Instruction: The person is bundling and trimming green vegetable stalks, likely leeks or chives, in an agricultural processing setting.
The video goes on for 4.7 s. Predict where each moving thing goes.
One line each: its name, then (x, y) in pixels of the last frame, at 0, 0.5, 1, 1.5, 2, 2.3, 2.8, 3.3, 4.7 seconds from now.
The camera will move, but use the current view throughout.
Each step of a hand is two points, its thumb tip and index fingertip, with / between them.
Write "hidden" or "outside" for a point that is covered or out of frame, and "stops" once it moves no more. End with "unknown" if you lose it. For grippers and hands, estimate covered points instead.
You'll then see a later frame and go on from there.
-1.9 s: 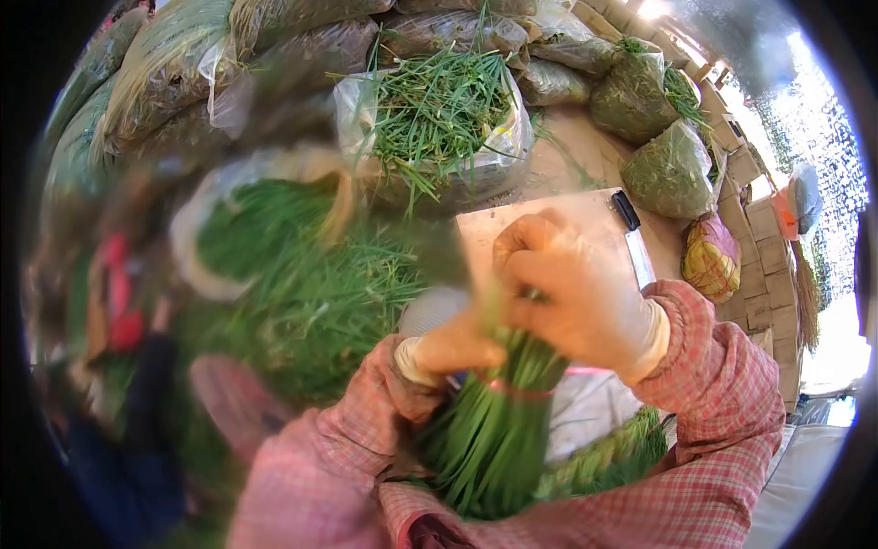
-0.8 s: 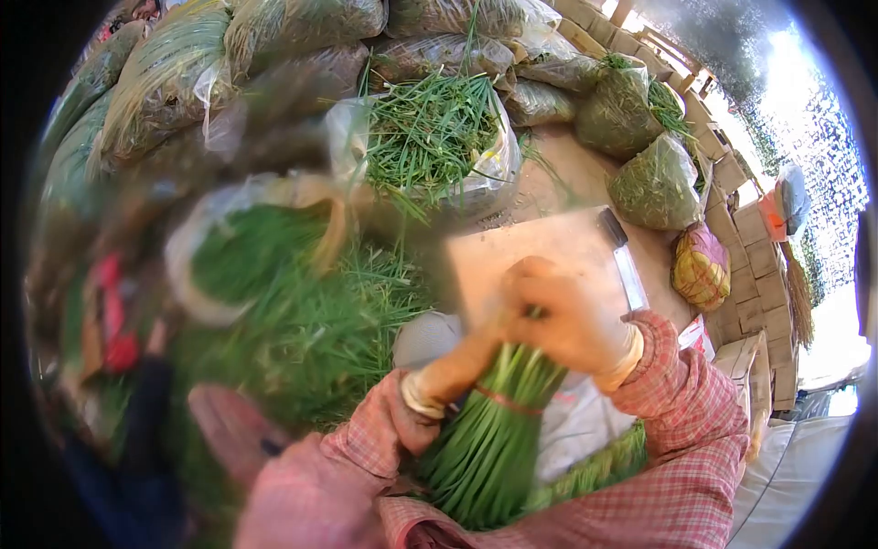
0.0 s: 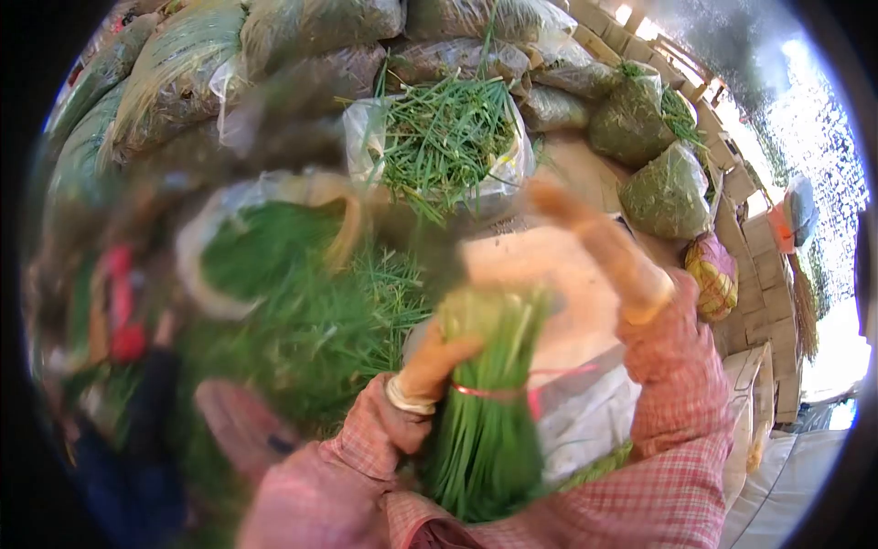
chive bundle tied with red string: (487, 405) (576, 289) (756, 272) (694, 264) (714, 274) (651, 241) (635, 252) (602, 298) (585, 291)
left hand: (481, 338)/(495, 302) (531, 277)/(498, 222) (708, 301)/(717, 161) (644, 322)/(651, 241) (703, 300)/(702, 254) (631, 294)/(628, 276) (605, 296)/(606, 265) (575, 246)/(574, 220) (501, 284)/(504, 280)
right hand: (562, 239)/(544, 202) (584, 363)/(540, 313) (748, 302)/(746, 261) (636, 292)/(642, 272) (688, 278)/(689, 254) (623, 280)/(626, 261) (613, 302)/(617, 284) (614, 312)/(596, 303) (530, 312)/(532, 309)

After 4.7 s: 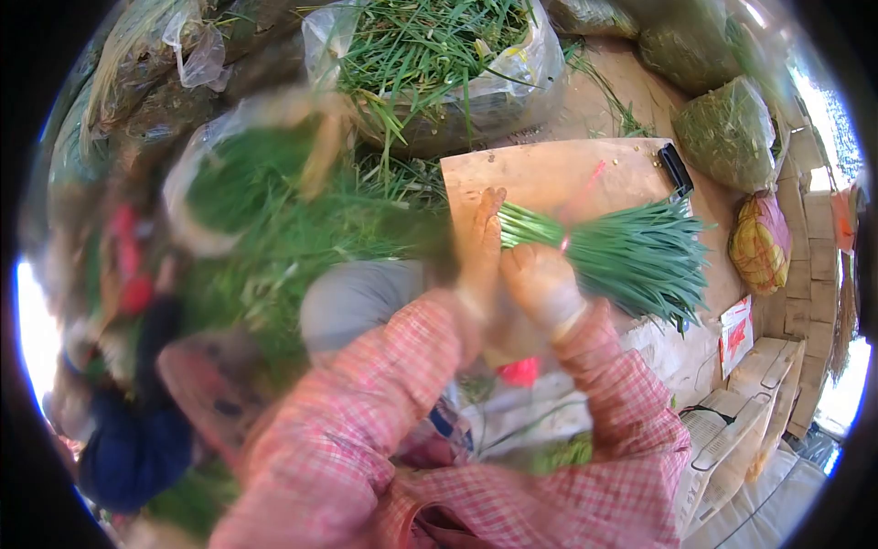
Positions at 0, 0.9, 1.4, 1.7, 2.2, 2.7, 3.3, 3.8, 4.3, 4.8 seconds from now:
chive bundle tied with red string: (606, 251) (618, 253) (621, 247) (618, 250) (612, 234) (615, 233) (611, 244) (595, 246) (576, 291) (618, 193)
cleaver with black handle: (681, 314) (681, 314) (681, 314) (681, 314) (681, 314) (681, 314) (681, 314) (681, 314) (681, 314) (680, 243)
left hand: (488, 223)/(499, 216) (537, 282)/(551, 221) (532, 264)/(545, 212) (528, 269)/(542, 214) (534, 258)/(541, 203) (534, 246)/(542, 209) (525, 261)/(539, 226) (581, 346)/(575, 325) (597, 312)/(574, 226) (617, 274)/(702, 218)
right hand: (517, 273)/(518, 271) (557, 278)/(570, 276) (574, 271)/(578, 270) (558, 280)/(569, 279) (558, 261)/(568, 262) (565, 261)/(570, 264) (596, 293)/(602, 296) (568, 212)/(572, 206) (599, 334)/(625, 292) (677, 281)/(686, 265)

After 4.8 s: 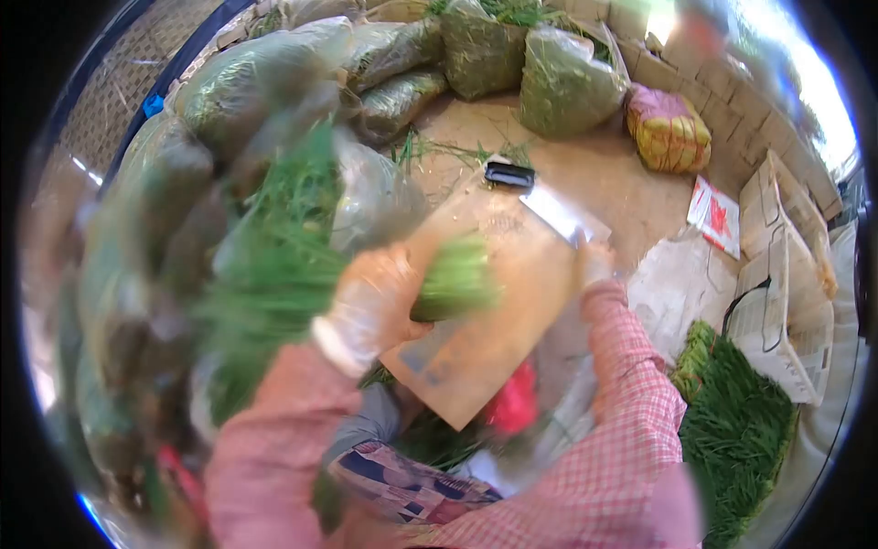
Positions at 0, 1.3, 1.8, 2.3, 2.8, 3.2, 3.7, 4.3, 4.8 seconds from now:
chive bundle tied with red string: (357, 285) (382, 333) (391, 331) (393, 325) (361, 346) (303, 396) outside (688, 507) (653, 500)
cleaver with black handle: (560, 220) (504, 342) (501, 336) (490, 314) (544, 271) (521, 238) stops
left hand: (419, 319)/(431, 237) (468, 318)/(467, 311) (466, 316)/(468, 310) (465, 321)/(466, 319) (444, 364)/(433, 320) (258, 415)/(277, 354) (284, 507)/(294, 442) (381, 423)/(376, 373) (297, 434)/(293, 397)
right hand: (581, 249)/(579, 230) (521, 396)/(518, 385) (514, 381)/(518, 365) (501, 366)/(503, 355) (562, 269)/(563, 251) (410, 418)/(425, 302) outside/(404, 502) (682, 505)/(695, 483) (635, 504)/(645, 485)

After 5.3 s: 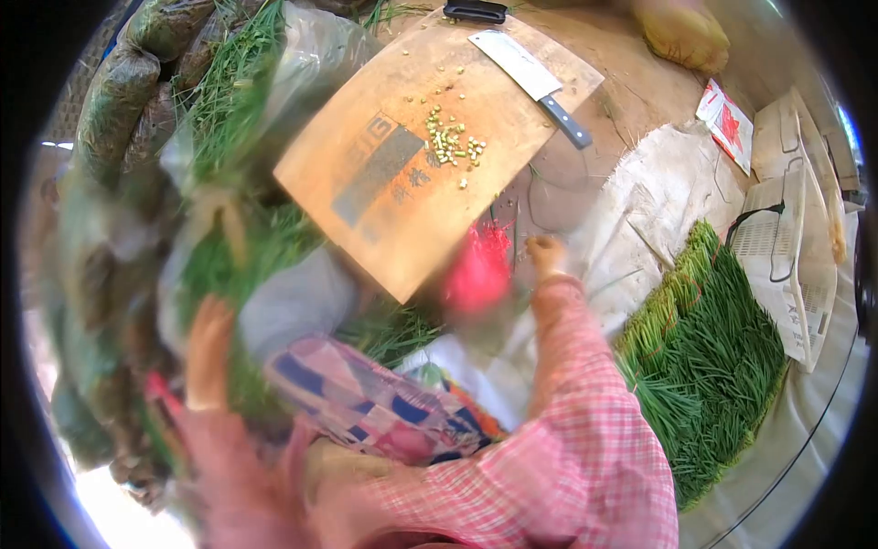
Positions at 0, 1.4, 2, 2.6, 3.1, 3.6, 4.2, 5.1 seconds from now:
loose bunch of chives: hidden hidden hidden hidden (246, 265) (241, 270) (231, 275) (193, 300)
short red tying string: hidden (618, 337) (436, 173) hidden hidden hidden hidden hidden
left hand: (211, 319)/(212, 297) (363, 74)/(347, 57) (267, 306)/(241, 282) (224, 270)/(230, 266) (249, 274)/(237, 261) (249, 271)/(243, 261) (243, 273)/(238, 264) (196, 310)/(201, 288)
right hand: (527, 240)/(527, 240) (645, 353)/(651, 352) (455, 97)/(457, 97) (205, 253)/(211, 251) (231, 189)/(226, 180) (229, 217)/(225, 198) (217, 218)/(207, 202) (186, 262)/(181, 247)

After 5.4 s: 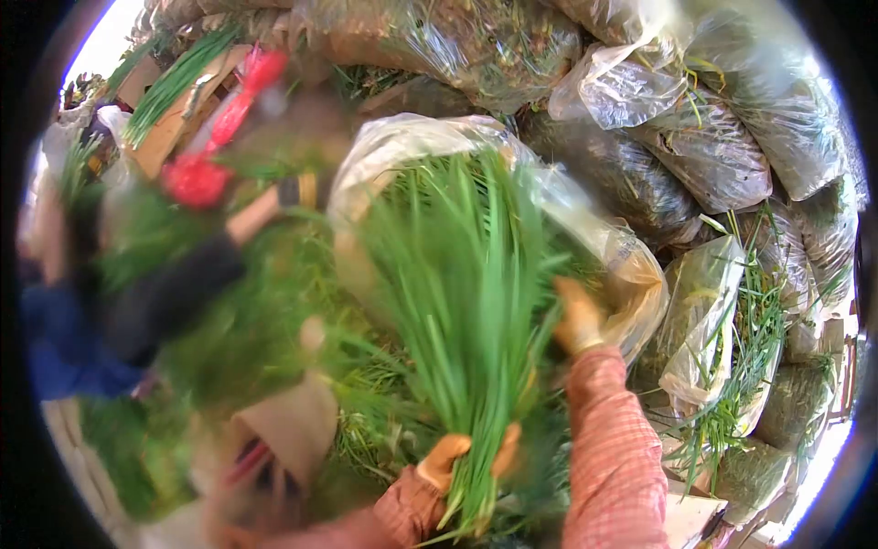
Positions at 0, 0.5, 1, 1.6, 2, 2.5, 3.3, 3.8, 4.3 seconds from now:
loose bunch of chives: (469, 336) (492, 449) outside hidden outside hidden hidden hidden hidden
left hand: (462, 437)/(508, 429) (488, 547)/(497, 515) outside unknown
right hand: (547, 317)/(561, 276) (524, 475)/(508, 442) outside outside outside outside (348, 532)/(371, 513) (464, 483)/(460, 475) (566, 470)/(572, 455)

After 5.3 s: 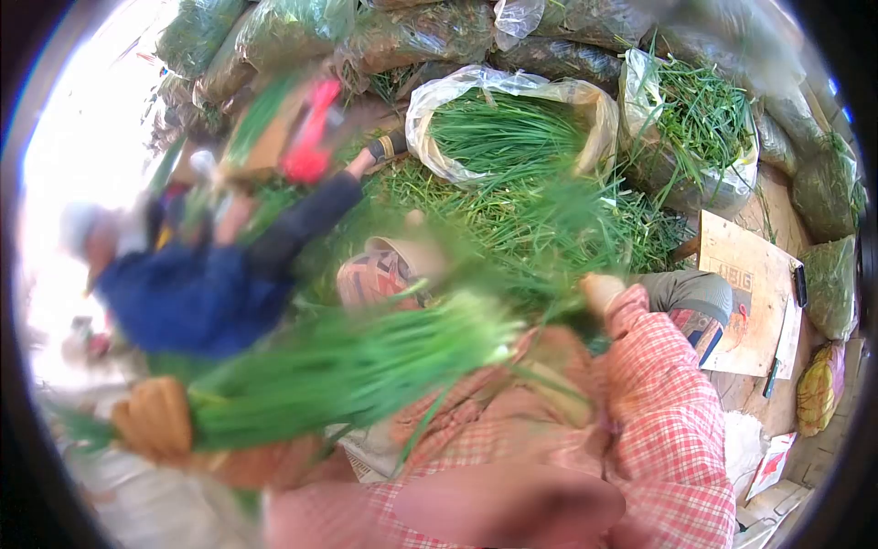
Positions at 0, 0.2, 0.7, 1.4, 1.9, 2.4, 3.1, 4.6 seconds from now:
loose bunch of chives: (316, 377) (299, 345) (411, 341) (360, 335) (363, 336) (369, 334) (369, 331) (338, 328)
left hand: (119, 438)/(147, 453) (87, 399)/(133, 436) (233, 246)/(240, 279) (270, 351)/(271, 349) (263, 355)/(265, 353) (261, 346)/(263, 346) (268, 348)/(264, 349) (224, 321)/(238, 335)
right hand: (586, 296)/(583, 289) (607, 269)/(590, 221) (479, 330)/(460, 304) (612, 337)/(601, 337) (615, 267)/(618, 276) (613, 328)/(604, 318) (605, 283)/(596, 269) (528, 271)/(524, 265)

